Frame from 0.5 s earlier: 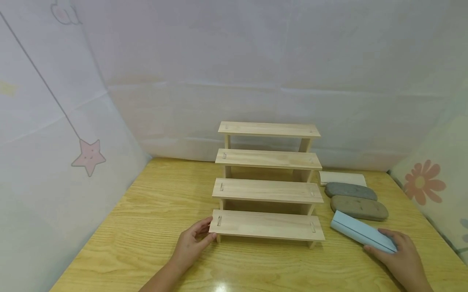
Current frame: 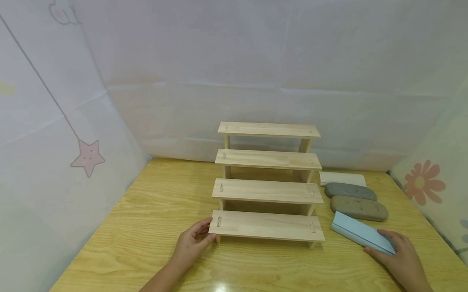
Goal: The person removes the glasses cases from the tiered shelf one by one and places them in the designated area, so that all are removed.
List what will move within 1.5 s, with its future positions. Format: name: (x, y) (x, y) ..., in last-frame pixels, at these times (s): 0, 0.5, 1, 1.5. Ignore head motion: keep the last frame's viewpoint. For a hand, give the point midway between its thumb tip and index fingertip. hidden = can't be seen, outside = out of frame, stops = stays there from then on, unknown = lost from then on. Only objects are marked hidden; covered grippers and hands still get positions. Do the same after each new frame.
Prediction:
right hand: (367, 238) (372, 236) (382, 231) (382, 228)

